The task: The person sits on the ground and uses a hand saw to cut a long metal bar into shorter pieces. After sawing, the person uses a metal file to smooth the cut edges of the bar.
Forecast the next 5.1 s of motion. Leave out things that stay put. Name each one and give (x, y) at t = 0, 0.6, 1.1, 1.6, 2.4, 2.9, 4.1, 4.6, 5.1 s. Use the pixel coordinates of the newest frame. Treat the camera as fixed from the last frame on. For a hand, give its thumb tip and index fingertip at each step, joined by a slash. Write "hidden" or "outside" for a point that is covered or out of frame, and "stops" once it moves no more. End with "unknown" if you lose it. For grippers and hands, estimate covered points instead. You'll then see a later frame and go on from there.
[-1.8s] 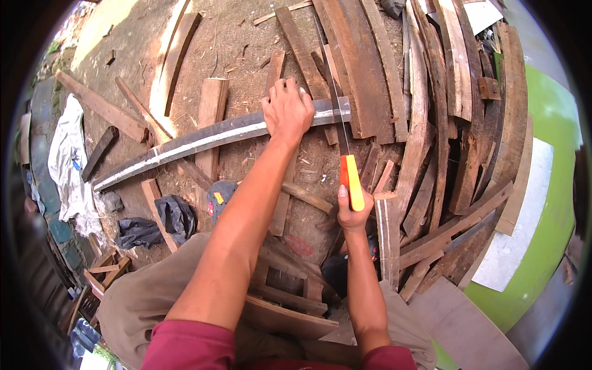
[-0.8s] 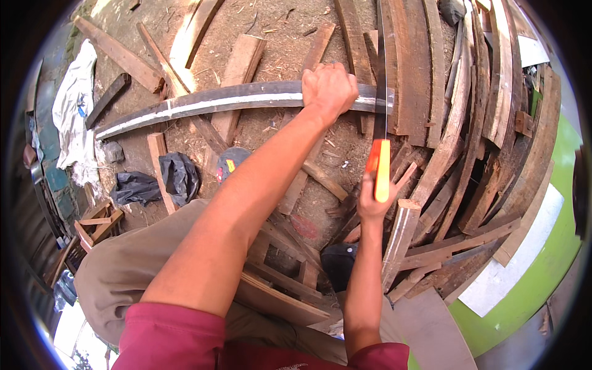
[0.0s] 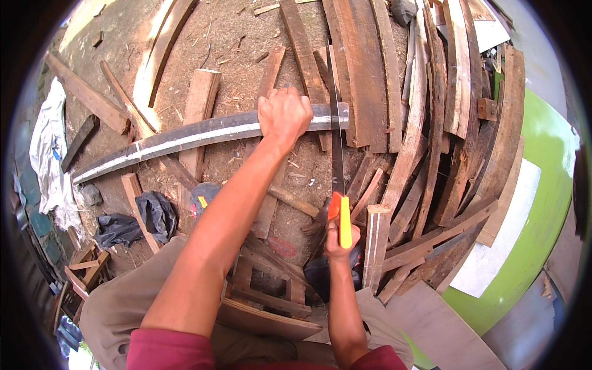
long dark wooden beam with white stripe: (209, 132) (210, 127) (209, 124) (207, 130) (210, 126) (206, 127) (212, 123) (213, 112) (189, 126)
hand saw with orange-yellow handle: (338, 162) (338, 138) (340, 147) (338, 166) (338, 108) (342, 141) (335, 122) (342, 122) (356, 286)
left hand: (302, 97)/(293, 100) (299, 93)/(291, 99) (300, 87)/(292, 93) (298, 89)/(288, 95) (300, 85)/(291, 90) (298, 87)/(289, 95) (296, 74)/(285, 80) (296, 68)/(286, 76) (316, 94)/(292, 81)
right hand: (331, 225)/(330, 225) (325, 208)/(326, 210) (332, 220)/(332, 226) (333, 225)/(332, 228) (334, 182)/(335, 186) (338, 201)/(339, 207) (332, 179)/(332, 182) (334, 183)/(335, 186) (338, 308)/(338, 307)

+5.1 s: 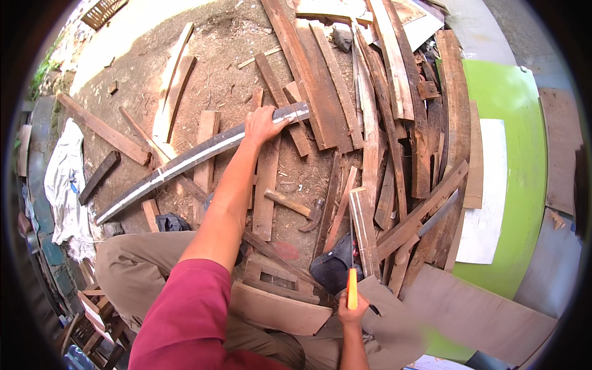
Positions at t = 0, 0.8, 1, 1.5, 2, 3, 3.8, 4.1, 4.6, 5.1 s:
long dark wooden beam with white stripe: (202, 153) (206, 176) (165, 200) (109, 238) (130, 185) hidden outside outside outside (248, 348)
hand saw with orange-yellow handle: (352, 262) (375, 218) (373, 232) (358, 251) stops
left hand: (290, 119)/(273, 114) (262, 168)/(259, 130) (213, 131)/(230, 166) (99, 163)/(163, 210) (164, 181)/(149, 113) unknown
right hand: (343, 290)/(343, 290) (354, 246)/(366, 238) (336, 236)/(350, 227) (286, 233)/(296, 226) (285, 219)/(297, 220) (85, 338)/(81, 326) (109, 328)/(122, 315) (98, 352)/(103, 356) (54, 307)/(61, 311) (339, 189)/(332, 188)

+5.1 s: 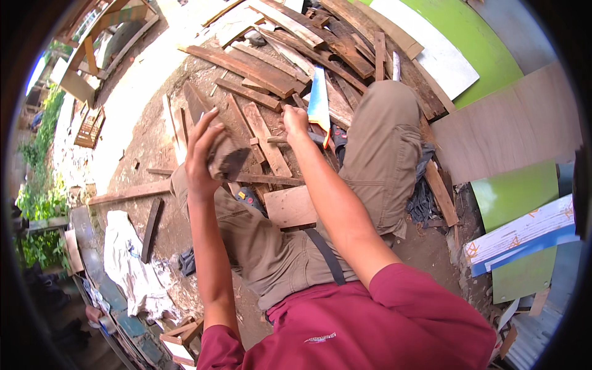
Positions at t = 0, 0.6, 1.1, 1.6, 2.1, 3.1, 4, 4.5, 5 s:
long dark wooden beam with white stripe: (211, 129) (128, 107) (98, 179) (106, 196) (178, 186) (245, 142) (259, 151) (254, 144) (254, 149)
long metal blade with wooden handle (machete or file): (396, 67) (376, 82) (375, 84) (293, 60) (250, 192) (311, 185) (298, 188) (304, 184) (295, 194)
left hand: (235, 144)/(220, 123) (133, 116)/(101, 120) (81, 236)/(77, 228) (111, 219)/(93, 199) (180, 242)/(197, 199) (276, 170)/(298, 161) (278, 170)/(295, 165) (275, 170)/(294, 162) (265, 173)/(292, 173)
right hand: (285, 105)/(284, 110) (369, 113)/(381, 112) (371, 98)/(378, 103) (284, 64)/(292, 66) (321, 223)/(319, 203) (376, 238)/(385, 205) (347, 233)/(358, 232) (356, 219)/(372, 218) (342, 236)/(355, 240)

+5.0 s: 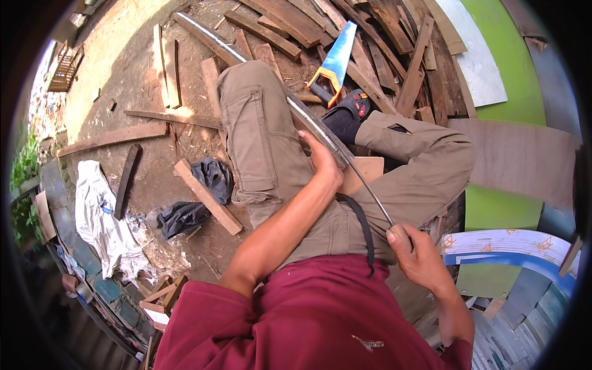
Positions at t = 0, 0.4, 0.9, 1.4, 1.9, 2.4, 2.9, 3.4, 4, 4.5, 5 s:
long dark wooden beam with white stripe: (287, 97) (266, 91) (245, 106) (236, 98) (232, 95) (241, 98) (252, 95) (258, 98) (254, 113) (263, 103) (267, 103)
long metal blade with wooden handle (machete or file): (366, 187) (383, 182) (354, 62) (345, 71) stops
claw hammer with wooden handle: (310, 98) (310, 98) (310, 98) (302, 98) (317, 85) (364, 106) (305, 157) (312, 162) (277, 149) (355, 116) (373, 123)
left hand: (298, 130)/(320, 135) (287, 133)/(320, 128) (257, 155)/(292, 154) (258, 166)/(293, 165) (262, 156)/(294, 153) (263, 145)/(296, 144) (273, 135)/(307, 128) (275, 137)/(307, 128) (269, 148)/(308, 131) (276, 138)/(310, 129) (273, 136)/(312, 130)
right hand: (391, 236)/(395, 239) (420, 222)/(411, 224) (364, 84)/(374, 78) (291, 107)/(296, 96) (309, 83)/(313, 77) (361, 60)/(354, 69) (276, 141)/(293, 140) (324, 146)/(331, 150) (314, 156)/(319, 152) (404, 74)/(400, 96) (406, 87)/(402, 102)

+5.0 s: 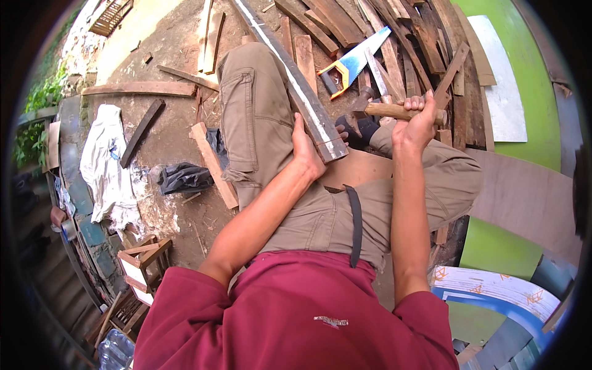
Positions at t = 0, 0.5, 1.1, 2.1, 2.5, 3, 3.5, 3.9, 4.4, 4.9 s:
long dark wooden beam with white stripe: (296, 81) (300, 85) (296, 84) (282, 82) (279, 76) stops
claw hammer with wooden handle: (390, 111) (341, 117) (337, 103) (314, 75) (329, 61) (350, 83) (349, 94) (353, 101) (355, 99) (341, 98)
left hand: (294, 112)/(333, 118) (295, 114)/(329, 115) (296, 117)/(327, 116) (282, 120)/(319, 126) (284, 123)/(323, 131) (288, 117)/(325, 125) stops
right hand: (429, 92)/(424, 105) (351, 121)/(353, 132) (346, 77)/(343, 98) (304, 33)/(305, 49) (333, 27)/(336, 34) (366, 58)/(367, 64) (367, 66)/(366, 71) (368, 70)/(370, 78) (373, 69)/(373, 76) (329, 85)/(333, 97)

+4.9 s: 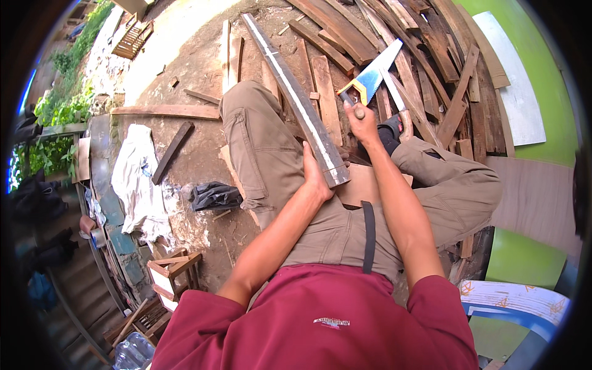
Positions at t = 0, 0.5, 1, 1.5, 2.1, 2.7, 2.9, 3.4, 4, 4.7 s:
long dark wooden beam with white stripe: (298, 100) (293, 102) (292, 100) (295, 102) (292, 101) (297, 104) (293, 103) (293, 105) (298, 111) (296, 119)
long metal blade with wooden handle (machete or file): (396, 97) (391, 92) (383, 82) (335, 127) (332, 130) (320, 144) (322, 141) (330, 131) (322, 123) (319, 143)
claw hammer with wooden handle: (355, 118) (331, 130) stops
left hand: (304, 142)/(338, 146) (301, 147)/(333, 154) (300, 147)/(332, 153) (305, 144)/(337, 150) (303, 144)/(334, 147) (306, 147)/(337, 148) (304, 143)/(334, 147) (302, 146)/(333, 151) (300, 148)/(331, 151) (299, 154)/(332, 159)
right hand: (344, 106)/(349, 117) (398, 122)/(412, 120) (398, 110)/(407, 101) (397, 169)/(381, 146) (398, 172)/(374, 147) (367, 197)/(357, 167) (374, 192)/(358, 163) (396, 179)/(372, 151) (392, 171)/(362, 141) (375, 211)/(352, 171)

